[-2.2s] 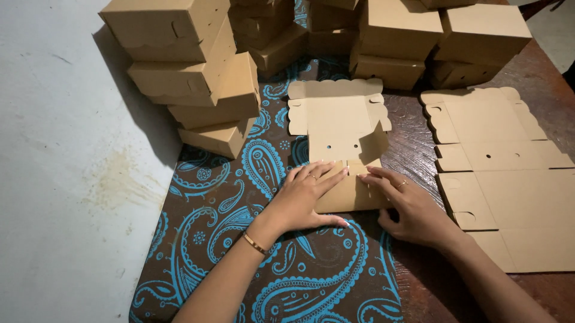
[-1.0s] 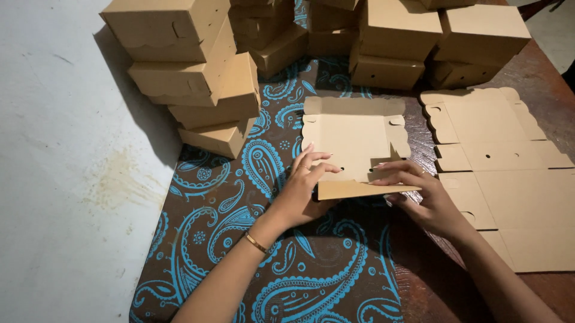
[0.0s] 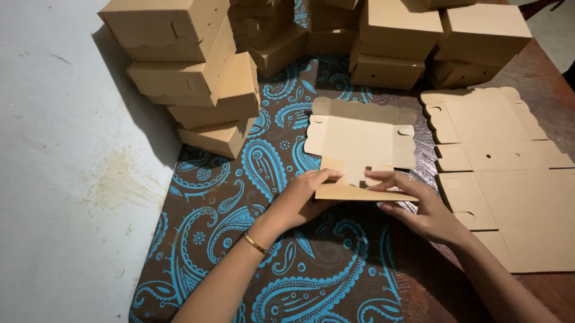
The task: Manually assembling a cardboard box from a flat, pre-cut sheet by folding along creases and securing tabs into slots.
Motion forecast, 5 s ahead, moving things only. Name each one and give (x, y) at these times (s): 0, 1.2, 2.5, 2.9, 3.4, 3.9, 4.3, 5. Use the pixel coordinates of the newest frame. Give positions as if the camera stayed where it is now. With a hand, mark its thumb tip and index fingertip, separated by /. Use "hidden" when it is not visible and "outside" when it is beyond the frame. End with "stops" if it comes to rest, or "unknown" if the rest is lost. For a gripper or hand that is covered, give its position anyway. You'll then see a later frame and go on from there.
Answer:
left hand: (334, 203)/(341, 178) (342, 201)/(339, 174) (342, 204)/(339, 174) (339, 206)/(341, 174) (335, 209)/(340, 177) (346, 189)/(333, 172) (339, 179)/(314, 193) (341, 192)/(337, 160)
right hand: (380, 207)/(372, 188) (376, 203)/(381, 190) (375, 208)/(379, 193) (376, 207)/(379, 192) (376, 212)/(379, 193) (375, 198)/(384, 162) (386, 179)/(393, 164) (365, 220)/(378, 160)

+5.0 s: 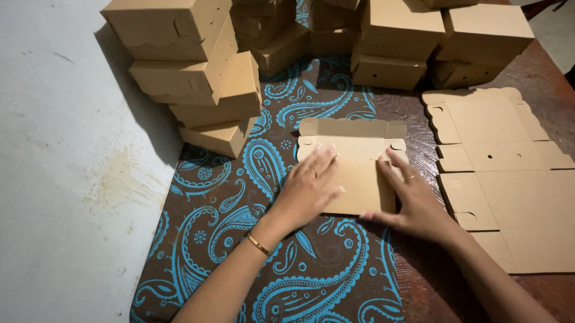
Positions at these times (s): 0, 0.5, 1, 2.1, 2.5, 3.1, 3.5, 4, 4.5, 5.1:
brown die-cut cardboard box blank: (352, 168) (356, 169) (355, 167) (355, 168) (352, 168) (353, 176) (353, 177) stops
left hand: (342, 192)/(339, 159) (335, 195)/(330, 168) (299, 180)/(298, 151) (316, 206)/(324, 141) (299, 189)/(313, 151) (315, 207)/(334, 157) (349, 232)/(337, 155) (336, 198)/(321, 144) (344, 202)/(324, 147) (328, 185)/(336, 169)
right hand: (366, 219)/(379, 160) (382, 193)/(375, 175) (391, 188)/(380, 177) (403, 210)/(374, 174) (405, 210)/(370, 181) (371, 229)/(358, 204) (380, 199)/(380, 153) (380, 189)/(389, 144) (374, 196)/(372, 157) (371, 196)/(369, 179)

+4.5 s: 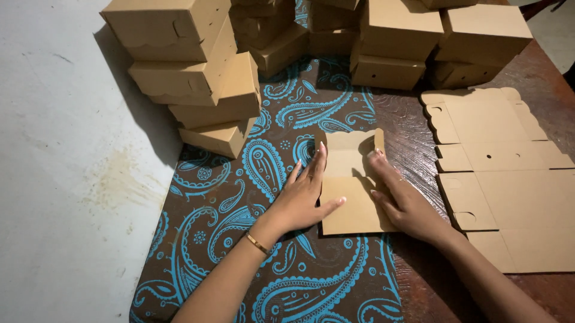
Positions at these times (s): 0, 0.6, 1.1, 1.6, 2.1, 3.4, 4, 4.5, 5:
brown die-cut cardboard box blank: (352, 182) (353, 182) (355, 196) (354, 194) (354, 196) (357, 187) (352, 195) (348, 224) (319, 242)
left hand: (343, 203)/(323, 148) (327, 186)/(335, 170) (344, 200)/(336, 158) (345, 200)/(327, 150) (350, 208)/(330, 159) (300, 169)/(312, 134) (343, 193)/(346, 177) (333, 180)/(363, 200) (367, 202)/(363, 157)
right hand: (373, 196)/(371, 158) (370, 196)/(368, 180) (368, 200)/(373, 190) (363, 203)/(367, 162) (359, 207)/(372, 163) (405, 172)/(408, 152) (394, 180)/(398, 148) (407, 175)/(409, 156) (362, 211)/(357, 181)

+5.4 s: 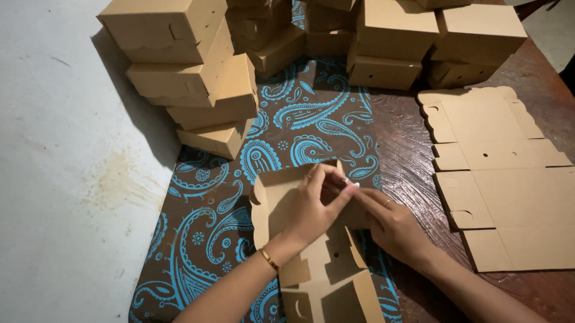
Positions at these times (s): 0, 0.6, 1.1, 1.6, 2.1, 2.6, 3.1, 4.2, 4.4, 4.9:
brown die-cut cardboard box blank: (316, 249) (324, 233) (317, 227) (311, 231) (307, 234) (311, 233) (326, 226) stops
left hand: (356, 188)/(340, 180) (347, 167)/(343, 155) (343, 141)/(337, 132) (348, 150)/(352, 150) (345, 151)/(347, 151) (339, 155)/(338, 153) (351, 150)/(349, 146) (353, 157)/(352, 152) stops
right hand: (367, 209)/(349, 193) (349, 168)/(353, 167) (350, 168)/(350, 167) (347, 169)/(350, 171) (343, 174)/(345, 173) (349, 168)/(350, 169) (361, 152)/(361, 153) stops

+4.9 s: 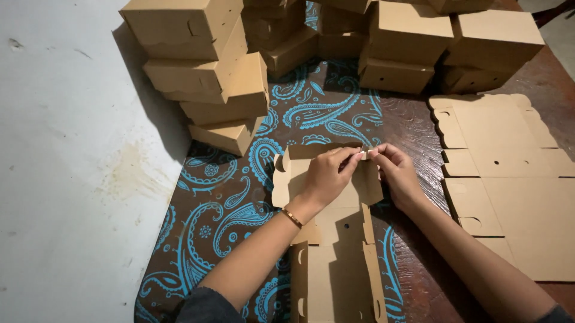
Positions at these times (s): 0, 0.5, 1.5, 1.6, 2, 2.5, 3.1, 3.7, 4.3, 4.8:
left hand: (361, 155)/(362, 154) (364, 156)/(364, 147) (367, 160)/(367, 147) (368, 159)/(368, 148) (369, 159)/(367, 148) (374, 160)/(371, 150) (372, 159)/(368, 148) stops

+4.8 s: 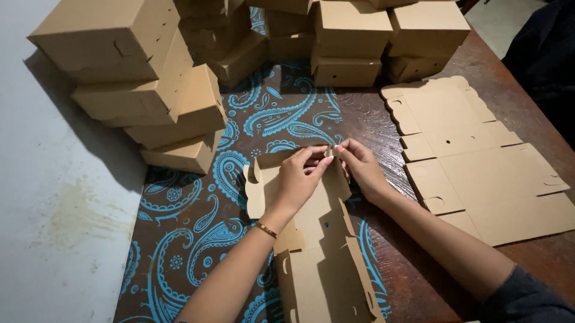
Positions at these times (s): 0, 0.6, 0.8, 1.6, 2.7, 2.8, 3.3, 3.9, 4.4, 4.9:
brown die-cut cardboard box blank: (312, 228) (312, 227) (312, 227) (319, 219) (337, 215) (339, 215) (352, 229) (360, 229) stops
left hand: (331, 157)/(328, 146) (330, 156)/(328, 144) (326, 150)/(331, 145) (313, 145)/(315, 137) (286, 135)/(295, 137) (299, 138)/(303, 137) (314, 151)/(325, 142) (315, 147)/(305, 159) (315, 152)/(312, 160) (320, 156)/(320, 161)
right hand: (337, 146)/(335, 151) (336, 147)/(336, 153) (336, 148)/(337, 154) (347, 145)/(348, 137) (362, 138)/(361, 132) (367, 130)/(375, 124) (319, 163)/(332, 154) (327, 157)/(331, 149) (331, 154)/(331, 148) (330, 157)/(326, 152)

